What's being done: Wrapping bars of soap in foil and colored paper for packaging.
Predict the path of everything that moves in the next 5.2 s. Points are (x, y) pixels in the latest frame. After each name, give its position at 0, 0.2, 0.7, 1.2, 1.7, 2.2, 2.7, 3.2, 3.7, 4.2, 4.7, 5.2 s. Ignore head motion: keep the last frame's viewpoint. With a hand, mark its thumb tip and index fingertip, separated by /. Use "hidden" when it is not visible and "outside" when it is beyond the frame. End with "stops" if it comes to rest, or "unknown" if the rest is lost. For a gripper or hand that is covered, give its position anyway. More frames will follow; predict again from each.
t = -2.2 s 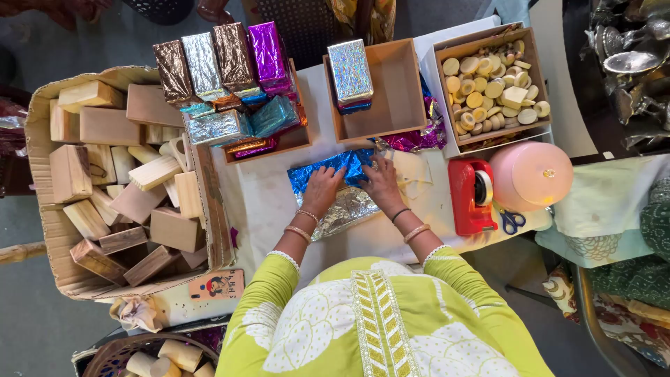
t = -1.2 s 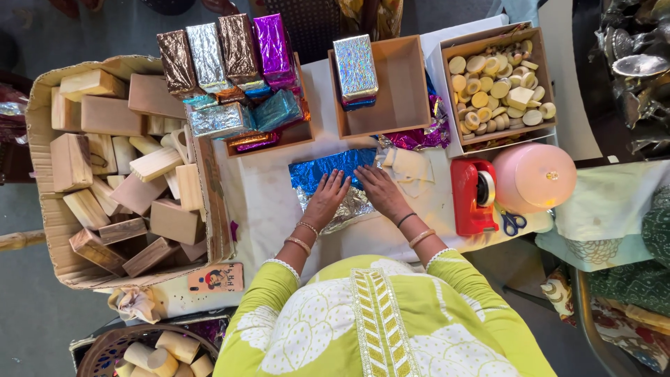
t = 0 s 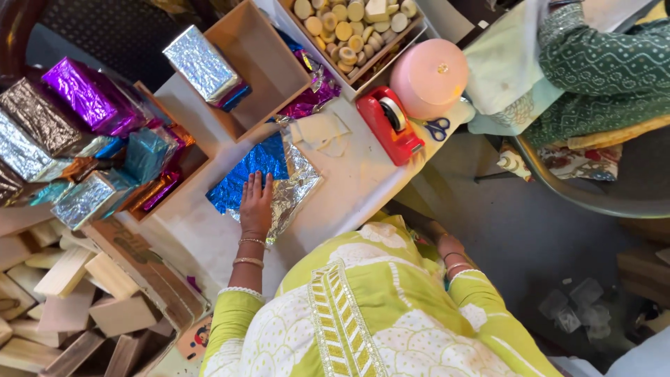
blue and silver foil wrapper around a bar: (266, 184) (266, 183) (263, 185) (260, 184) (255, 183) (255, 180) (257, 180) (258, 183) (251, 183) stops
right hand: (433, 223)/(437, 225) (436, 208)/(440, 209) (411, 133)/(415, 131) (411, 139)/(414, 134) (407, 141)/(410, 136) (409, 139)/(415, 132) (412, 143)/(417, 140) (430, 154)/(431, 151) (407, 143)/(412, 135) (417, 150)/(423, 146) (414, 142)/(417, 142) (414, 146)/(419, 144)

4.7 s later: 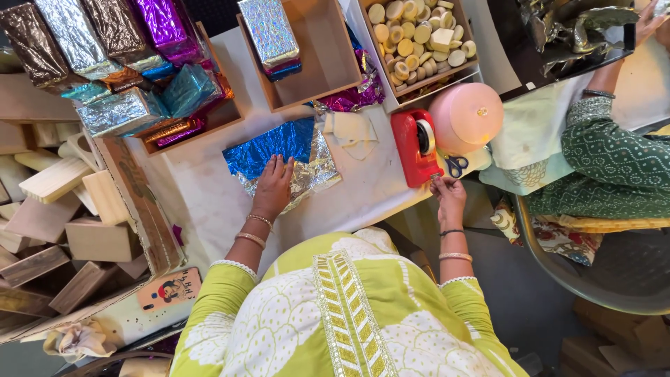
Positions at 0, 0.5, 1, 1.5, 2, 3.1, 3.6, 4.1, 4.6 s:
piece of clear tape: (434, 180) (435, 181) (438, 182) (362, 185) (301, 162) (300, 159) (294, 161) hidden hidden
right hand: (439, 177)/(442, 178) (438, 180)/(443, 180) (439, 181)/(443, 181) (360, 184)/(362, 182) (301, 161)/(305, 161) (303, 162)/(305, 158) (301, 162)/(298, 160) (298, 162)/(304, 161) (326, 169)/(314, 162)

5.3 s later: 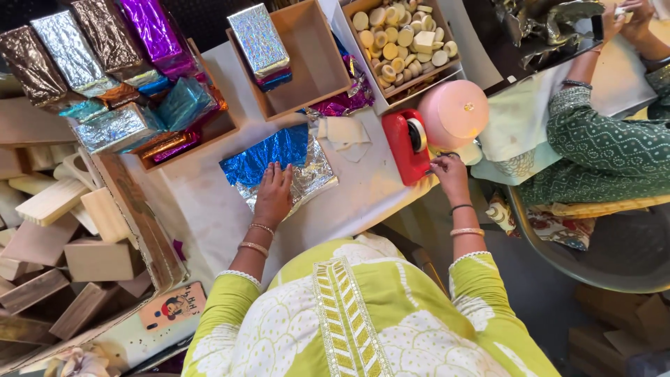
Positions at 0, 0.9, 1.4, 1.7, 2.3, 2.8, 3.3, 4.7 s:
piece of clear tape: hidden hidden hidden (430, 169) (432, 174) (408, 199) (303, 168) hidden
right hand: (432, 164)/(434, 160) (430, 164)/(434, 161) (432, 159)/(437, 158) (432, 169)/(437, 166) (432, 176)/(434, 175) (409, 192)/(411, 192) (305, 170)/(305, 168) (307, 164)/(312, 151)

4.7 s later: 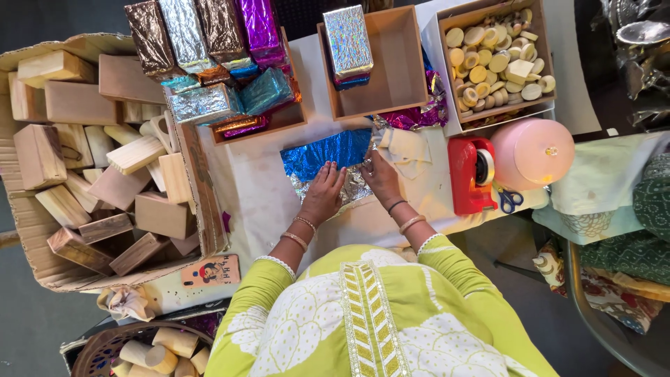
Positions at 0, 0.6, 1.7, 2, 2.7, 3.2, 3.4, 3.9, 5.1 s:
left hand: (336, 195)/(343, 167) (338, 192)/(342, 165) (327, 181)/(325, 178) (329, 181)/(328, 178) (295, 182)/(293, 176) (282, 167)/(283, 169) (304, 178)/(303, 175) (326, 176)/(326, 158) (330, 181)/(326, 154)
right hand: (360, 168)/(367, 156) (367, 199)/(364, 195) (359, 184)/(344, 168) (356, 172)/(346, 166) (354, 161)/(342, 154) (355, 159)/(343, 153) (355, 159)/(343, 152) (355, 153)/(349, 146) (365, 139)/(369, 140)

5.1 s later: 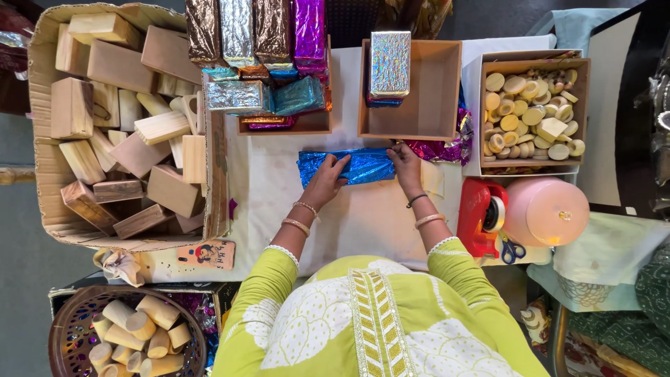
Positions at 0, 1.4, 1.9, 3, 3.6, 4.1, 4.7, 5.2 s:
blue and silver foil wrapper around a bar: (347, 167) (345, 165) (344, 166) (342, 164) (341, 164) (341, 164) (346, 163) (351, 181)
left hand: (346, 182)/(349, 155) (343, 180)/(346, 151) (343, 181)/(346, 152) (315, 183)/(313, 178) (332, 215)/(335, 211) (257, 216)/(259, 206) (345, 165)/(337, 146) (351, 180)/(344, 166)
right hand: (388, 149)/(392, 151) (463, 140)/(462, 144) (391, 153)/(391, 148) (349, 173)/(346, 154) (349, 172)/(346, 152) (349, 171)/(346, 153) (352, 174)/(351, 153) (366, 174)/(365, 160)

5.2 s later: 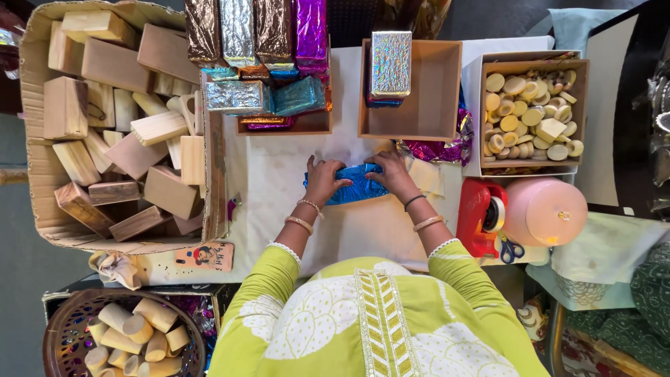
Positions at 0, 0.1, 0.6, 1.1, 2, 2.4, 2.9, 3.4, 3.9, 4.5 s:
left hand: (352, 183)/(345, 168) (352, 182)/(345, 169) (351, 181)/(345, 168) (352, 180)/(344, 169) (345, 195)/(353, 175) (344, 193)/(355, 172) (344, 191)/(356, 172) (347, 190)/(361, 171) stops
right hand: (367, 177)/(366, 163) (367, 177)/(367, 164) (359, 166)/(358, 156) (354, 166)/(357, 160) (356, 172)/(359, 164) (405, 164)/(407, 158) (525, 253)/(525, 252) (492, 248)/(497, 246) (495, 252)/(500, 253) (495, 255)/(497, 257)

